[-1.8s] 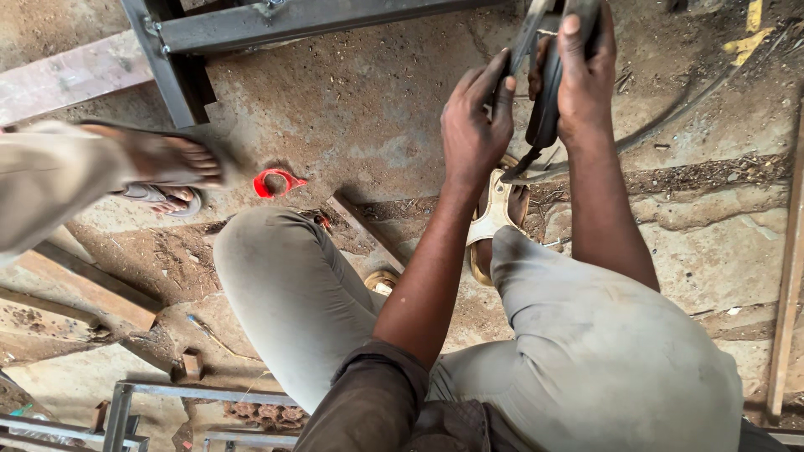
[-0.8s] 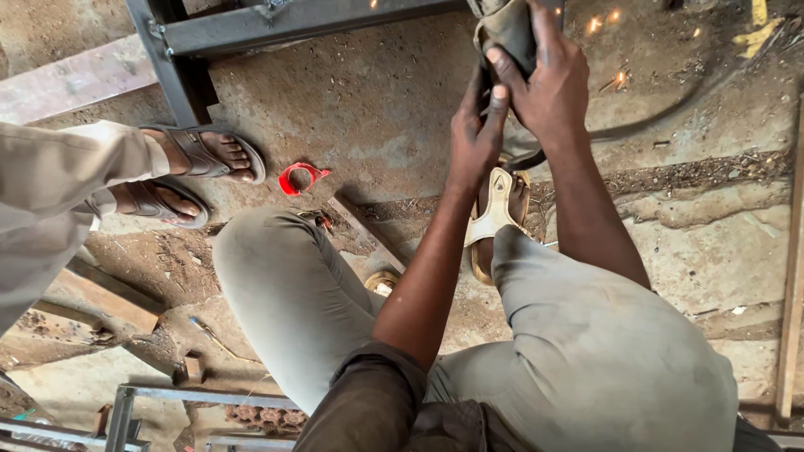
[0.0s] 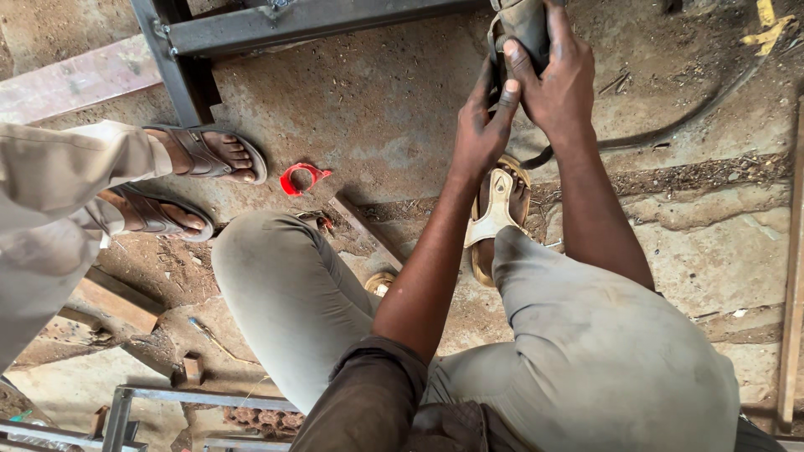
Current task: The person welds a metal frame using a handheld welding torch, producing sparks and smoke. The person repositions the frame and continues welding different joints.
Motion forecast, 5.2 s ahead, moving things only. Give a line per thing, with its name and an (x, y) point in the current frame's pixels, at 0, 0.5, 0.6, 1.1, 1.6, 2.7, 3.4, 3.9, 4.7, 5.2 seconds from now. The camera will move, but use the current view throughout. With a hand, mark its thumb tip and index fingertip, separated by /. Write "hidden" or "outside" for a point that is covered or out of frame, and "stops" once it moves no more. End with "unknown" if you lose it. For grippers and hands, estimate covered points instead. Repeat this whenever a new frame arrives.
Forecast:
right hand: (502, 44)/outside (505, 42)/(536, 12) (509, 42)/(538, 5) (500, 51)/(528, 12) (510, 45)/(538, 5) (507, 55)/(543, 10) (515, 54)/(535, 22) (512, 50)/(542, 12) (508, 54)/(540, 12) (515, 53)/(545, 13)

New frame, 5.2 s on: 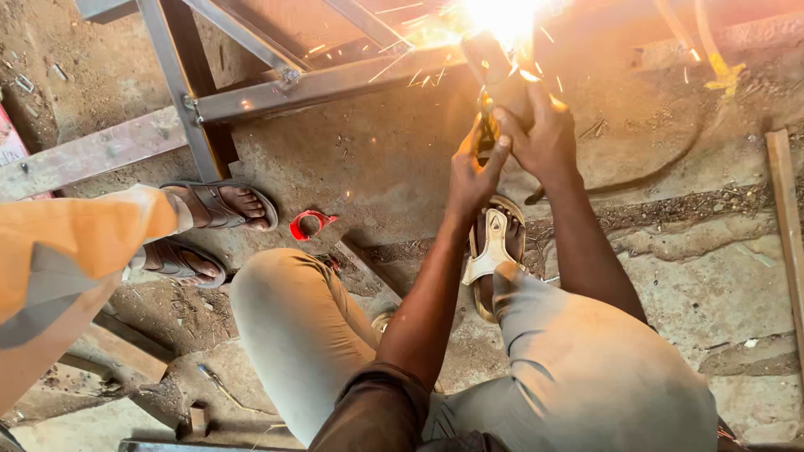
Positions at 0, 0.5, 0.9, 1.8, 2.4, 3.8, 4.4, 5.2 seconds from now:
handheld welding torch (electrode holder): (502, 90) (502, 92) (504, 90) (504, 92) (505, 92) (510, 97) (511, 97) (493, 157)
left hand: (507, 140)/(489, 113) (507, 140)/(478, 116) (506, 140)/(484, 114) (507, 138)/(487, 111) (509, 138)/(481, 115) (508, 141)/(501, 117) (507, 144)/(490, 108) (485, 182)/(487, 175)
right hand: (497, 108)/(521, 74) (490, 110)/(515, 77) (498, 108)/(519, 74) (496, 109)/(517, 74) (491, 114)/(520, 76) (501, 116)/(523, 78) (502, 115)/(521, 81) (484, 182)/(508, 147)

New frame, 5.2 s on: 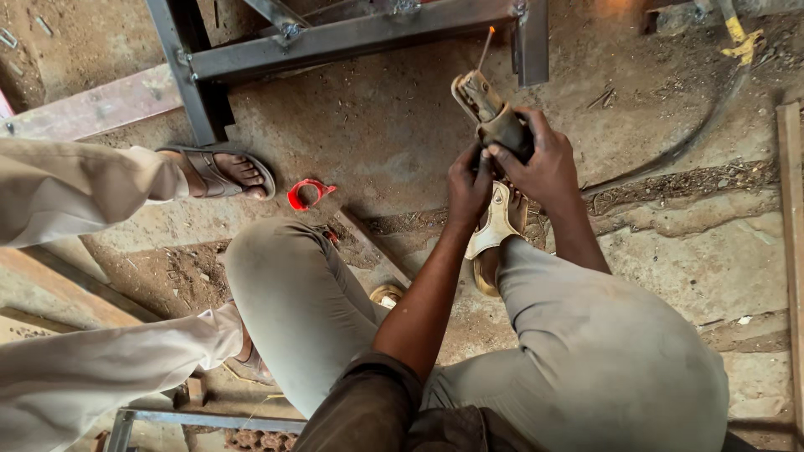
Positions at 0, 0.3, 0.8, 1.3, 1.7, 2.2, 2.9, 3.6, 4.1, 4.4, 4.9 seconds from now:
handheld welding torch (electrode holder): (499, 123) (502, 139) (499, 125) (509, 109) (509, 105) (511, 107) (512, 103) (510, 101) (501, 112) (479, 134) (492, 133)
left hand: (489, 149)/(491, 143) (490, 166)/(492, 155) (488, 153)/(485, 135) (507, 150)/(488, 121) (508, 149)/(486, 122) (508, 149)/(490, 118) (509, 146)/(496, 113) (511, 142)/(492, 116) (510, 151)/(489, 118) (502, 164)/(485, 148) (528, 163)/(492, 141)
right hand: (489, 148)/(514, 111) (488, 165)/(514, 130) (487, 145)/(515, 111) (497, 127)/(524, 92) (497, 127)/(525, 93) (499, 125)/(529, 94) (502, 125)/(530, 94) (496, 121)/(526, 89) (489, 137)/(511, 99) (472, 163)/(492, 125) (487, 163)/(508, 129)

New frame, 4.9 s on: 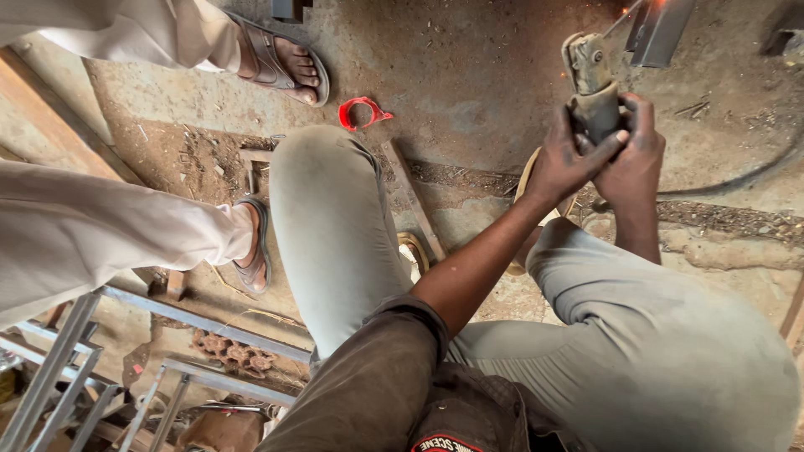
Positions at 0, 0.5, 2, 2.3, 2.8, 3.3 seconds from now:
handheld welding torch (electrode holder): (595, 100) (622, 82) outside hidden hidden hidden
left hand: (622, 143)/(585, 112) (638, 128)/(595, 93) outside unknown
right hand: (578, 130)/(617, 100) (598, 107)/(641, 74) outside unknown

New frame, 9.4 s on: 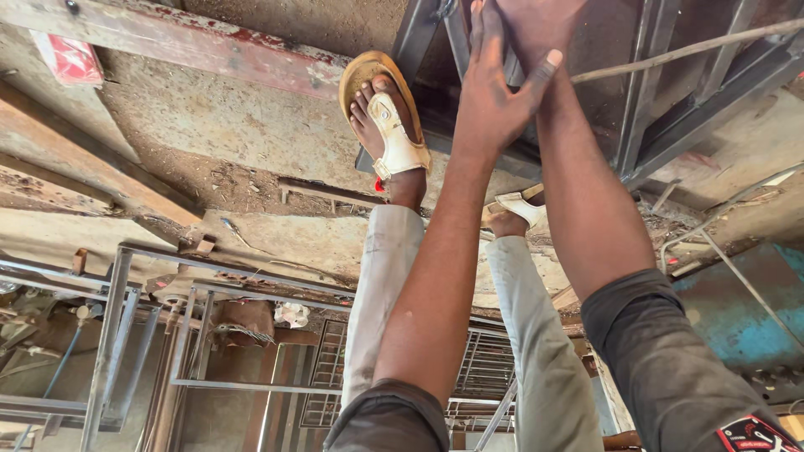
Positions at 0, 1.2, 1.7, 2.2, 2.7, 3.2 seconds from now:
handheld welding torch (electrode holder): hidden hidden outside outside outside (553, 83)
left hand: (556, 55)/outside (565, 49)/outside (566, 45)/outside (570, 34)/outside (568, 40)/outside (575, 128)/(529, 92)

